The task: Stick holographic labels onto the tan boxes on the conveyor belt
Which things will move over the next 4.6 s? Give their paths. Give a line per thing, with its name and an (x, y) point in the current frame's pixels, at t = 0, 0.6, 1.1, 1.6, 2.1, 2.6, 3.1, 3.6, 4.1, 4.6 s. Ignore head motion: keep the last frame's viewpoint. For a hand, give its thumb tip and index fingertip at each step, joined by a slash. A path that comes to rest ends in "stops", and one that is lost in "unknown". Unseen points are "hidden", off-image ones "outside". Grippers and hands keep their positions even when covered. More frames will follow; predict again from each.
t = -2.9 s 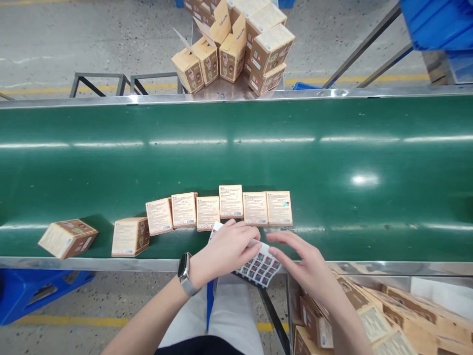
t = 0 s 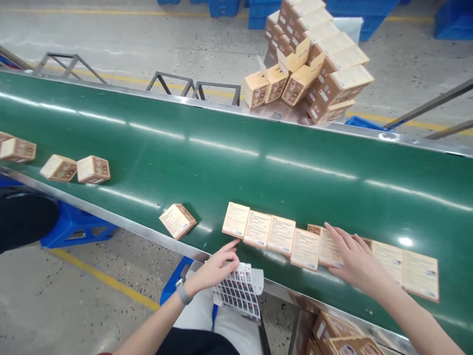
sheet of holographic labels: (238, 288) (177, 259) (227, 248) (173, 292) (194, 275) (189, 263) (195, 254) (217, 261) (221, 253) (239, 260)
tan printed box: (329, 247) (336, 254) (343, 261) (265, 226) (202, 203) (202, 203) (202, 203) (202, 203) (268, 217) (285, 225)
tan printed box: (305, 248) (313, 255) (320, 261) (244, 228) (361, 258) stops
tan printed box: (282, 235) (289, 240) (295, 244) (223, 216) (165, 195) stops
tan printed box: (257, 229) (266, 232) (272, 234) (202, 211) (150, 192) stops
tan printed box: (236, 219) (244, 220) (250, 220) (185, 203) (139, 189) stops
tan printed box: (178, 220) (181, 217) (225, 213) (166, 200) (123, 189) stops
left hand: (236, 263)/(233, 273) (178, 234)/(179, 242) (219, 225)/(218, 236) (182, 258)/(174, 273) (207, 250)/(203, 263) (215, 245)/(213, 254) (224, 249)/(221, 256) (239, 252)/(233, 261) (251, 260)/(244, 267) (266, 263)/(259, 270)

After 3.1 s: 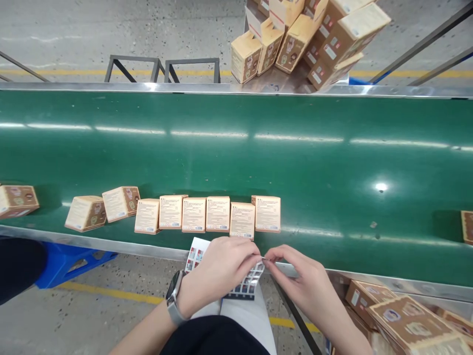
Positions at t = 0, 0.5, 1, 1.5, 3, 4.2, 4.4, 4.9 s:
sheet of holographic labels: (228, 271) (249, 268) (248, 256) (269, 258) (298, 272) (291, 295) (275, 316) (251, 293)
tan printed box: (268, 213) (268, 213) (303, 215) (321, 217) (440, 233) stops
tan printed box: (218, 213) (218, 213) (218, 213) (218, 213) (218, 213) (218, 213) (379, 234) (334, 226)
tan printed box: (194, 214) (194, 214) (194, 214) (194, 214) (194, 214) (194, 214) (335, 229) (306, 224)
tan printed box: (171, 212) (171, 212) (171, 212) (171, 212) (171, 212) (171, 212) (295, 222) (277, 216)
tan printed box: (147, 216) (147, 216) (147, 216) (147, 216) (147, 216) (147, 216) (268, 227) (252, 212)
tan printed box: (120, 203) (120, 203) (120, 203) (120, 203) (120, 203) (120, 203) (120, 203) (228, 206)
left hand: (258, 257)/(256, 265) (270, 252)/(266, 263) (281, 255)/(276, 264) (299, 255)/(293, 263) (329, 256)/(322, 265) (322, 288)/(317, 294) (297, 292)/(292, 298) (259, 263)/(257, 270)
right hand: (270, 259)/(267, 265) (304, 224)/(300, 227) (307, 213)/(304, 216) (333, 213)/(347, 207) (372, 262)/(368, 265) (346, 235)/(362, 202) (348, 238)/(350, 205) (322, 229)/(323, 198)

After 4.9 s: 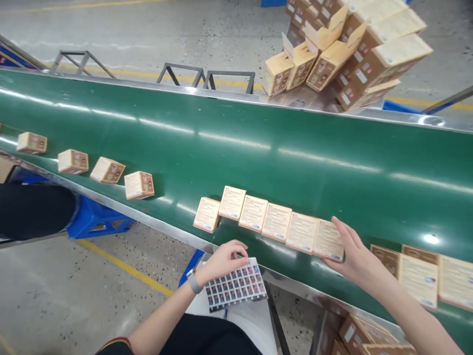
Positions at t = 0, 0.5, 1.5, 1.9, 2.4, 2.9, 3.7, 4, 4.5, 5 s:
sheet of holographic labels: (235, 284) (193, 248) (189, 257) (200, 246) (211, 246) (205, 244) (185, 240) (176, 237) (163, 232) (179, 228)
tan printed box: (329, 240) (290, 217) (241, 212) (241, 212) (241, 212) (249, 215) (251, 218) stops
tan printed box: (302, 233) (267, 213) (219, 206) stops
tan printed box: (277, 222) (246, 207) (202, 201) stops
tan printed box: (253, 213) (226, 201) (186, 196) stops
tan printed box: (233, 202) (204, 188) (171, 183) stops
tan printed box: (207, 214) (178, 195) (160, 206) stops
left hand: (249, 259)/(246, 266) (194, 224)/(195, 229) (206, 240)/(206, 237) (215, 235)/(214, 241) (225, 244)/(222, 250) (221, 241)/(216, 247) (203, 232)/(199, 232) (192, 230)/(183, 235) (182, 224)/(174, 230) (189, 231)/(182, 231)
right hand: (322, 248)/(330, 216) (287, 225)/(288, 198) (214, 227)/(215, 219) (224, 236)/(220, 234) (256, 219)/(257, 225) (248, 210)/(249, 213) (203, 230)/(203, 237) (194, 228)/(194, 231) (185, 223)/(181, 226) (212, 199)/(219, 206)

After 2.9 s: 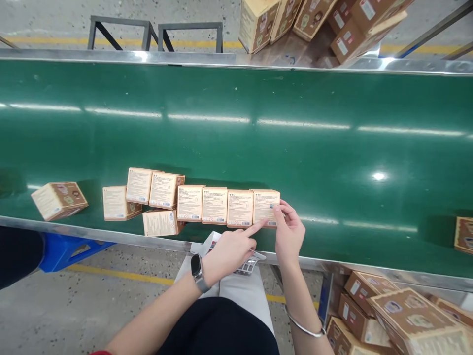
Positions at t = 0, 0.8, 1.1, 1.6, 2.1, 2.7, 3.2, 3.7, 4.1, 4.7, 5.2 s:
sheet of holographic labels: (233, 256) (217, 270) (203, 268) (183, 265) (196, 247) (194, 245) (161, 259) (153, 252) (165, 239) (153, 240) (50, 249)
left hand: (250, 248)/(246, 256) (235, 252)/(229, 252) (220, 252)/(210, 261) (203, 246)/(195, 256) (210, 248)/(201, 250) (207, 245)/(197, 248) (176, 248)/(174, 248) (165, 237)/(163, 240) (171, 236)/(165, 239) (160, 236)/(153, 239) (72, 230)/(73, 233)
right hand: (276, 207)/(274, 209) (237, 252)/(238, 257) (224, 251)/(223, 253) (210, 247)/(205, 251) (231, 205)/(238, 210) (232, 202)/(243, 204) (180, 239)/(181, 238) (174, 231)/(174, 234) (196, 199)/(206, 205) (192, 199)/(208, 198) (65, 228)/(74, 232)

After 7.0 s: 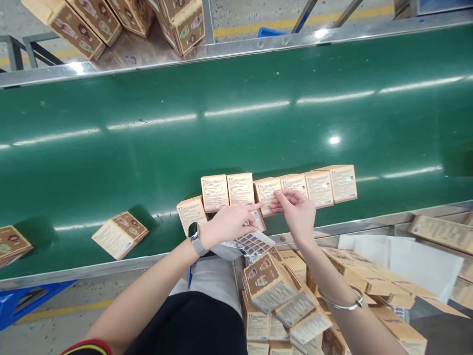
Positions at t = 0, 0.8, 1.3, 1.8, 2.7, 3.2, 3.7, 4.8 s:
sheet of holographic labels: (245, 244) (159, 304) (113, 311) (37, 340) (37, 290) outside outside outside
tan printed box: (268, 195) (220, 202) (220, 202) (220, 202) (220, 202) hidden hidden hidden
tan printed box: (241, 189) (241, 189) (241, 189) (239, 193) (211, 173) outside outside outside
tan printed box: (258, 221) (228, 230) (137, 220) (143, 201) (108, 190) outside outside outside
tan printed box: (215, 192) (215, 192) (215, 192) (215, 192) (172, 176) outside outside outside
tan printed box: (192, 213) (192, 213) (192, 213) (192, 213) (158, 189) outside outside outside
tan printed box: (120, 235) (120, 235) (120, 235) (120, 235) (96, 197) outside outside outside
tan printed box: (14, 245) (14, 245) (14, 245) (14, 245) (14, 245) outside outside outside
left hand: (253, 228)/(251, 237) (168, 284)/(169, 291) (125, 291)/(127, 296) (59, 302)/(57, 316) (23, 272)/(36, 281) outside outside outside
right hand: (274, 190)/(279, 195) (241, 240)/(219, 219) (104, 239)/(139, 193) (198, 202)/(217, 196) (175, 186)/(196, 168) outside outside outside

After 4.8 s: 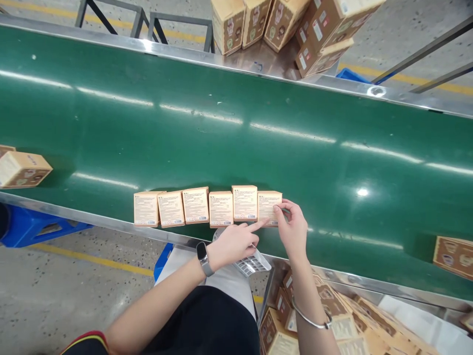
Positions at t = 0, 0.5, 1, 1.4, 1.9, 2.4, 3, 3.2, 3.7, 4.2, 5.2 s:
sheet of holographic labels: (245, 256) (257, 263) (241, 256) (234, 259) (230, 260) (203, 287) (171, 249) (181, 269) (180, 260) (178, 258) (279, 269)
tan printed box: (270, 208) (279, 214) stops
tan printed box: (196, 205) (196, 205) (196, 205) (196, 205) (196, 205) (196, 205) (179, 188) (190, 187) stops
tan printed box: (245, 202) (245, 202) (245, 202) (245, 202) (257, 205) (269, 211) stops
tan printed box: (221, 209) (221, 209) (221, 209) (221, 209) (221, 209) (248, 216) (191, 192) (188, 190) (188, 190) (188, 190) (319, 215)
tan printed box: (171, 209) (171, 209) (171, 209) (171, 209) (171, 209) (171, 209) (144, 191) (134, 189) stops
tan printed box: (146, 209) (146, 209) (146, 209) (146, 209) (146, 209) (146, 209) (118, 188) (112, 187) stops
left hand: (251, 246)/(247, 251) (259, 242)/(255, 244) (244, 233)/(241, 241) (233, 237)/(231, 244) (229, 241)/(226, 248) (207, 268)/(205, 272) (168, 236)/(167, 243) (176, 237)/(177, 242) (185, 231)/(177, 245) (184, 231)/(186, 240) (274, 252)/(272, 261)
right hand: (276, 206)/(278, 208) (267, 233)/(265, 228) (257, 239)/(249, 240) (275, 208)/(276, 211) (278, 203)/(283, 208) (266, 232)/(258, 200) (205, 210)/(209, 183) (180, 234)/(176, 228) (194, 239)/(188, 238) (193, 236)/(188, 237) (329, 214)/(322, 216)

